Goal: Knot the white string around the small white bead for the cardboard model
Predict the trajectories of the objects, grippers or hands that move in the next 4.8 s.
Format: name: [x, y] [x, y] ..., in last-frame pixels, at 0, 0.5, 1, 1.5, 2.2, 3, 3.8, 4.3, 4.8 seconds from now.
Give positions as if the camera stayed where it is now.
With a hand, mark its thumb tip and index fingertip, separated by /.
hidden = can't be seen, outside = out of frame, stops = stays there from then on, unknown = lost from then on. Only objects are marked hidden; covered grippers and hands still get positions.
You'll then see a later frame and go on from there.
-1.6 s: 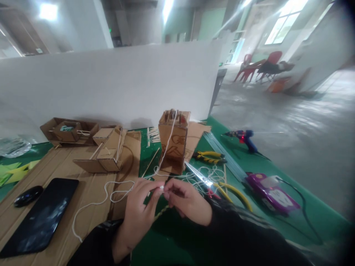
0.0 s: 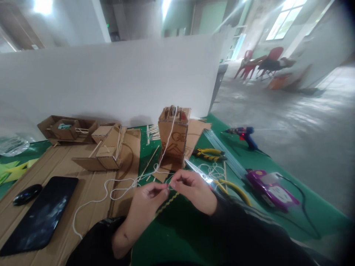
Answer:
left hand: [168, 189]/[169, 188] [171, 189]/[169, 188] [166, 187]/[166, 188] [165, 189]/[166, 190] [174, 195]/[169, 191] [166, 187]/[165, 181] [173, 192]/[171, 191] [170, 188]/[171, 185] [165, 185]/[164, 184]
right hand: [170, 182]/[172, 187] [169, 186]/[169, 191] [174, 192]/[169, 196] [168, 194]/[167, 202] [177, 179]/[176, 184] [170, 196]/[171, 203] [172, 183]/[174, 188] [171, 185]/[171, 191] [168, 194]/[170, 202]

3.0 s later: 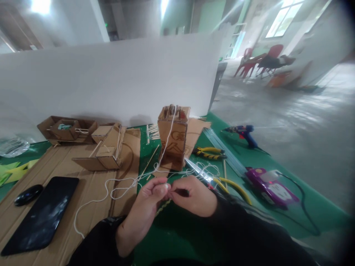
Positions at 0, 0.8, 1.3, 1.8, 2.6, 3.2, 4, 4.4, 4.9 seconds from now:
left hand: [166, 186]/[165, 180] [173, 190]/[171, 189] [170, 187]/[171, 184] [165, 184]/[164, 183] [169, 187]/[169, 185] [172, 190]/[169, 186] [164, 184]/[163, 181] [166, 186]/[167, 183] [172, 190]/[170, 189]
right hand: [170, 194]/[171, 202] [172, 182]/[174, 187] [171, 184]/[171, 190] [168, 193]/[171, 200] [174, 181]/[172, 187] [172, 185]/[172, 190] [169, 192]/[170, 198] [174, 183]/[173, 190] [173, 183]/[174, 189]

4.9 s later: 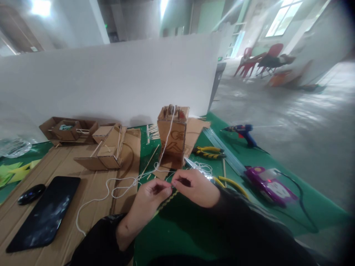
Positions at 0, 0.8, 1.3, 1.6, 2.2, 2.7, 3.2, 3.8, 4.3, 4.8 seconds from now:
small white bead: [167, 186] [168, 187] [167, 188] [169, 190] [174, 193] [170, 188] [166, 183] [171, 189] [172, 188] [170, 186]
left hand: [172, 188]/[170, 187] [166, 185]/[164, 184] [170, 190]/[166, 184] [171, 192]/[168, 190] [176, 196]/[172, 194] [171, 188]/[168, 191] [165, 182]/[165, 182] [169, 187]/[171, 188] [173, 188]/[171, 189] [169, 186]/[167, 188]
right hand: [173, 182]/[174, 187] [171, 187]/[171, 193] [169, 191]/[170, 197] [170, 190]/[170, 196] [173, 185]/[172, 189] [173, 185]/[171, 189] [172, 189]/[171, 195] [171, 184]/[170, 188] [175, 182]/[176, 186] [172, 185]/[171, 190]

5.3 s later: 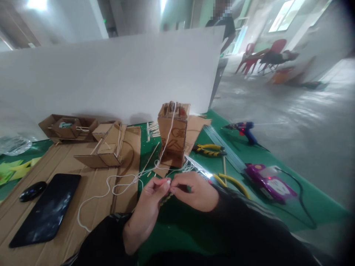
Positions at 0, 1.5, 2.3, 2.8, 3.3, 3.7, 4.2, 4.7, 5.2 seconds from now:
left hand: [168, 183]/[166, 185] [173, 185]/[172, 185] [171, 183]/[167, 184] [166, 180]/[163, 182] [167, 183]/[167, 179] [174, 187]/[174, 186] [170, 183]/[168, 177] [169, 183]/[168, 180] [168, 181]/[166, 181]
right hand: [172, 189]/[172, 195] [175, 181]/[175, 186] [173, 180]/[173, 185] [171, 186]/[170, 192] [169, 184]/[173, 193] [174, 175]/[173, 180] [176, 176]/[177, 182] [176, 177]/[179, 184] [174, 185]/[173, 192]

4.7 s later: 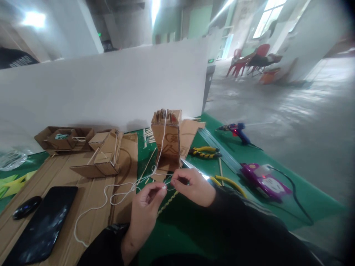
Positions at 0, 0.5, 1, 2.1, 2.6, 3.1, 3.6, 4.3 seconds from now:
white string: [168, 184] [166, 189] [166, 192] [165, 191] [166, 191] [169, 191] [167, 188] [166, 187]
left hand: [165, 189]/[165, 186] [164, 187]/[163, 187] [165, 190]/[161, 190] [160, 187]/[157, 188] [163, 190]/[160, 187] [166, 194]/[171, 190] [165, 192]/[166, 188] [165, 193]/[165, 191]
right hand: [173, 182]/[175, 189] [170, 191]/[169, 198] [167, 196]/[173, 205] [168, 195]/[170, 204] [170, 193]/[170, 201] [174, 194]/[174, 202] [172, 189]/[169, 193] [170, 189]/[168, 193]

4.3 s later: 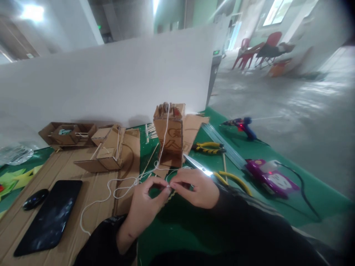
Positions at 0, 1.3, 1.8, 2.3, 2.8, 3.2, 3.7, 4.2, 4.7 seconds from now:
left hand: [168, 188]/[167, 186] [166, 188]/[168, 185] [168, 190]/[172, 188] [167, 189]/[173, 183] [168, 192]/[168, 190] [168, 192]/[175, 183] [164, 184]/[168, 180] [169, 189]/[173, 187] [166, 188]/[165, 179]
right hand: [173, 184]/[170, 188] [173, 189]/[172, 198] [175, 193]/[175, 199] [174, 190]/[174, 197] [173, 185]/[173, 187] [171, 179]/[172, 183] [169, 192]/[172, 197] [175, 190]/[175, 194] [173, 185]/[172, 188]

